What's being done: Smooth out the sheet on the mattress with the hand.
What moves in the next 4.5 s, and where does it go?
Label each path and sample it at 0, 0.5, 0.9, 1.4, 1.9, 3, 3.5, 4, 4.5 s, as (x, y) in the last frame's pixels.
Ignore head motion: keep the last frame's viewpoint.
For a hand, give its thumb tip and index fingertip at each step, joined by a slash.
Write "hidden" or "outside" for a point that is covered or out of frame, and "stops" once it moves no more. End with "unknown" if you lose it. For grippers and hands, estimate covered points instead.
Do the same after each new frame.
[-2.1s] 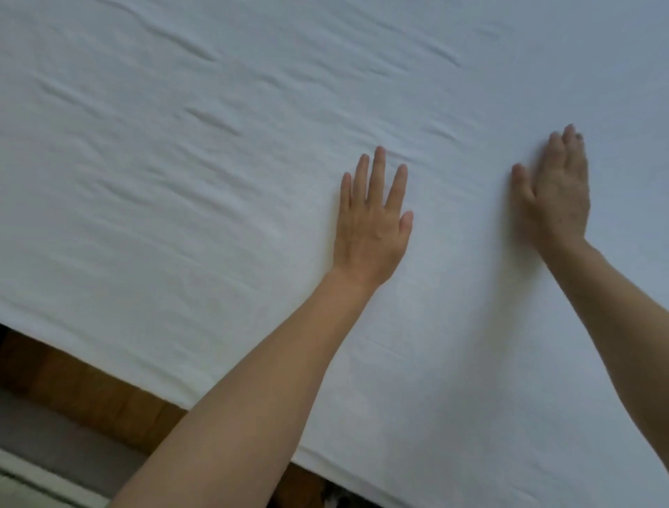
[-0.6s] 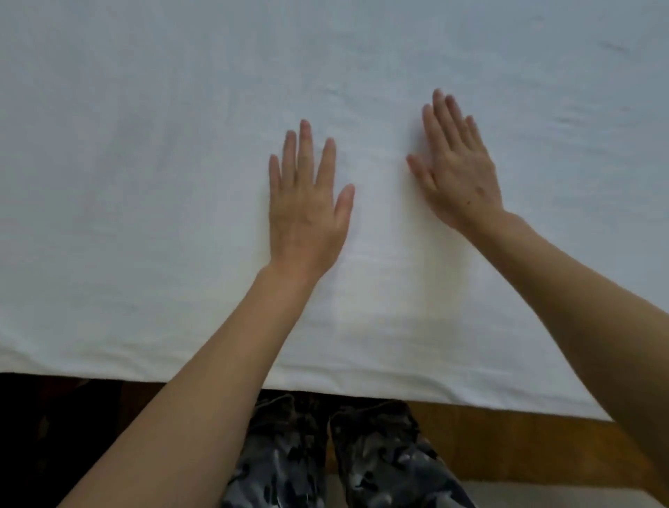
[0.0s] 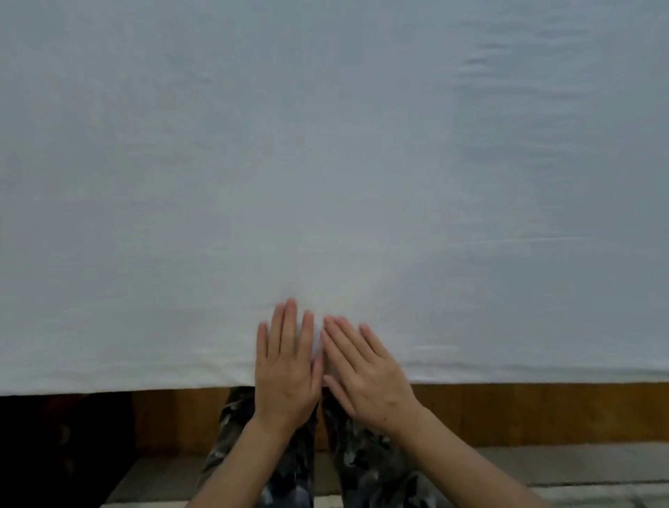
left hand: (318, 345)/(307, 305) (409, 152)/(394, 102) (458, 314)/(455, 263) (331, 221)/(320, 171) outside (83, 117)/(81, 74) outside outside outside
right hand: (327, 367)/(326, 324) (439, 137)/(471, 94) (494, 313)/(532, 283) (425, 247)/(465, 208) outside (234, 61)/(275, 17) (112, 13)/outside outside outside

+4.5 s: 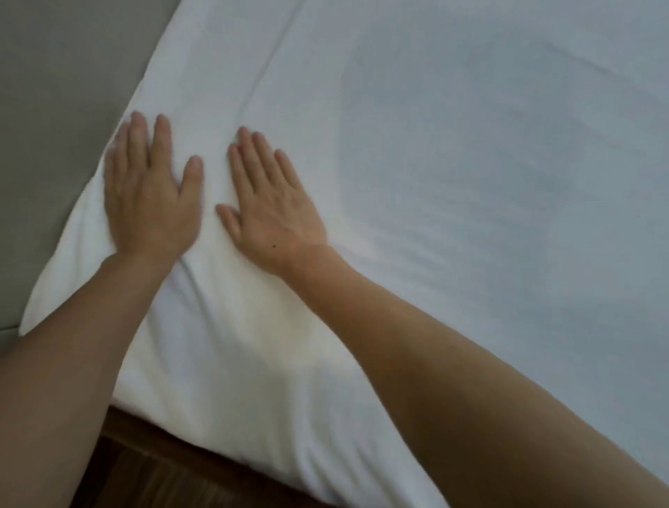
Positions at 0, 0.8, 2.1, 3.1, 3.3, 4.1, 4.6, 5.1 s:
left hand: (191, 158)/(154, 117) (263, 290)/(225, 258) (502, 479)/(489, 427) unknown
right hand: (218, 204)/(233, 145) (328, 313)/(341, 258) outside/(500, 476) unknown

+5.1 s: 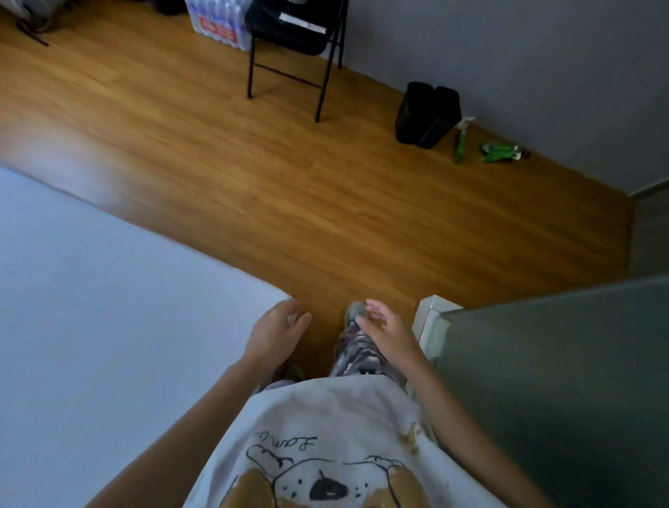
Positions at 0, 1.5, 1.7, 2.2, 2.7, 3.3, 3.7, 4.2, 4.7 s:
left hand: (308, 309)/(306, 299) outside outside outside outside outside outside outside outside
right hand: (356, 314)/(364, 299) outside outside outside outside outside outside outside outside

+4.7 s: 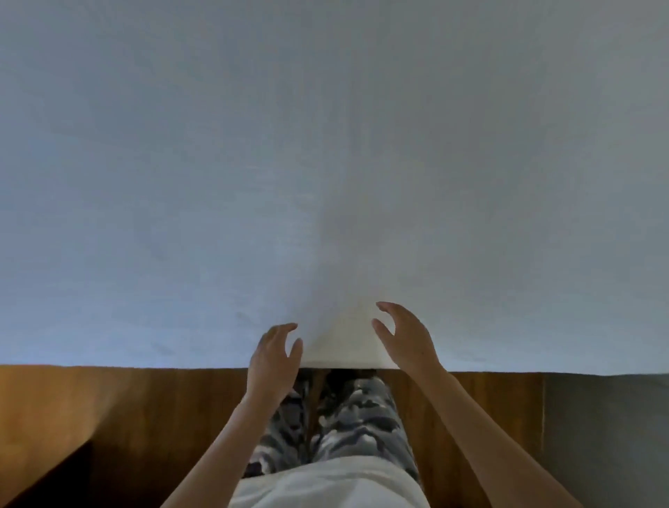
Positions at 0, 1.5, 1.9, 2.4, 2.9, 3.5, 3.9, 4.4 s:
left hand: (299, 336)/(296, 322) (312, 298)/(296, 279) (321, 338)/(304, 318) (229, 342)/(204, 335) (258, 340)/(238, 326) (444, 277)/(428, 258) (484, 276)/(462, 256) (560, 232)/(550, 210)
right hand: (374, 318)/(376, 301) (305, 289)/(299, 267) (309, 328)/(301, 309) (240, 346)/(226, 326) (264, 344)/(254, 325) (481, 287)/(480, 269) (505, 291)/(506, 272) (585, 255)/(594, 241)

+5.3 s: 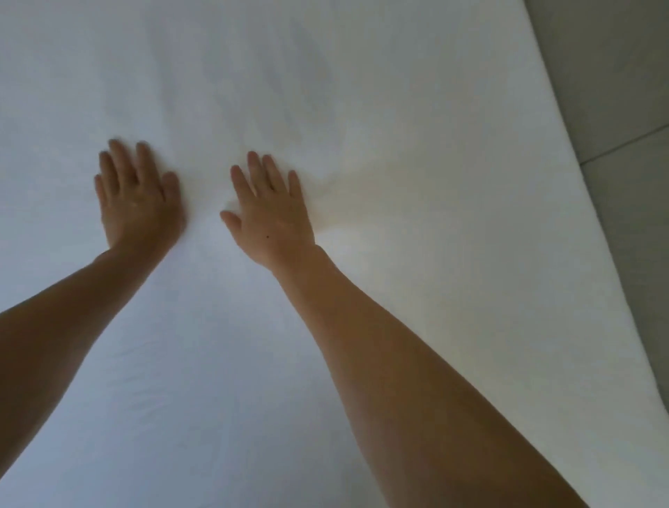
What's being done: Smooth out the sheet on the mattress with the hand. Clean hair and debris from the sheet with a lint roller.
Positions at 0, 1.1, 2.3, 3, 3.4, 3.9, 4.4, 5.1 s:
left hand: (164, 175)/(126, 145) (441, 353)/(428, 308) unknown
right hand: (228, 212)/(235, 164) (598, 358)/(619, 325) unknown

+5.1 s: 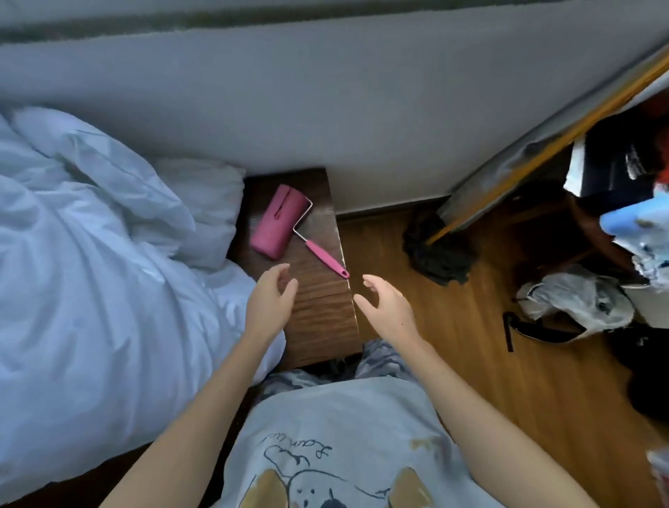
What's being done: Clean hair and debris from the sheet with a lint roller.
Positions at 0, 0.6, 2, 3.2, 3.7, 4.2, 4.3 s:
lint roller with pink handle: (303, 238) (302, 236) (310, 231) (307, 231) (305, 228) (325, 204) (330, 203)
pink lint roller cover: (280, 221) (284, 212) (279, 205) (273, 214) (275, 217) (280, 234) (283, 236)
left hand: (292, 280)/(289, 266) (287, 241)/(264, 212) (290, 230)/(261, 209) (285, 239)/(246, 215) (283, 246)/(250, 215) (288, 264)/(259, 233) (292, 265)/(264, 236)
right hand: (357, 293)/(364, 275) (320, 255)/(325, 242) (331, 249)/(331, 239) (333, 241)/(332, 232) (334, 241)/(333, 230) (351, 227)/(353, 219) (355, 225)/(358, 216)

